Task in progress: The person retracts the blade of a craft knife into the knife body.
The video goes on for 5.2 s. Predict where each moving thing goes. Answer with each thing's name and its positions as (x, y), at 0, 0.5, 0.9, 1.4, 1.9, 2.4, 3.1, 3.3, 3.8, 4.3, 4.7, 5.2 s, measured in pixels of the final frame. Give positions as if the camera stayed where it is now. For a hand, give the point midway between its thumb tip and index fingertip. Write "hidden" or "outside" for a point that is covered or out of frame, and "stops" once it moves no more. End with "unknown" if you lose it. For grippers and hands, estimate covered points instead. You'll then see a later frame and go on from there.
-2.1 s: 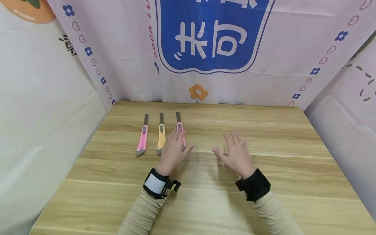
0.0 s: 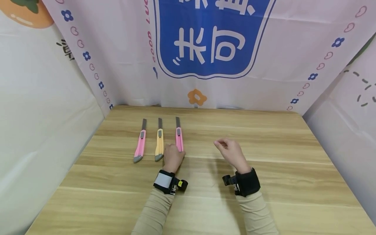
pink craft knife: (179, 136) (181, 134) (186, 127) (203, 127) (212, 131) (213, 130) (213, 132) (213, 131) (218, 135) (223, 143) (224, 145) (224, 146)
left hand: (177, 153) (177, 152) (182, 143) (196, 145) (203, 149) (207, 150) (206, 155) (206, 156) (210, 160) (214, 171) (214, 173) (213, 174)
right hand: (210, 142) (210, 142) (208, 142) (205, 136) (207, 136) (209, 136) (209, 137) (209, 137) (211, 134) (217, 130) stops

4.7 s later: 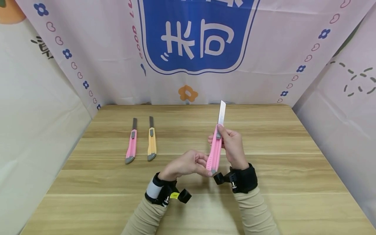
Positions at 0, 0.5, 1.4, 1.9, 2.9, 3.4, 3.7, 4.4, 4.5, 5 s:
pink craft knife: (217, 143) (216, 144) (207, 133) (206, 129) stops
left hand: (207, 171) (206, 172) (201, 158) (201, 152) (200, 152) (200, 150) (200, 151) (199, 151) stops
right hand: (210, 128) (210, 128) (198, 120) (197, 117) (196, 117) (195, 118) (195, 118) stops

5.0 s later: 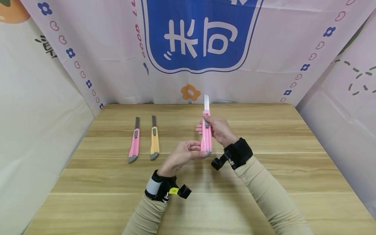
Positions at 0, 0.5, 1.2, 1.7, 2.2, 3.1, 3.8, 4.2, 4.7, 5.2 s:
right hand: (196, 119) (196, 119) (196, 119) (195, 120) (195, 121) (196, 123) (198, 123) (202, 125) (201, 127) (199, 127)

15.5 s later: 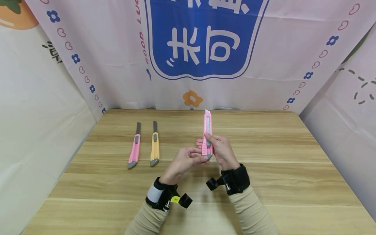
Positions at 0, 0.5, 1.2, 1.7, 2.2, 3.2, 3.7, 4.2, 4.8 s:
left hand: (201, 156) (201, 156) (201, 154) (201, 154) (201, 155) (200, 153) (200, 153) (201, 152) (198, 147)

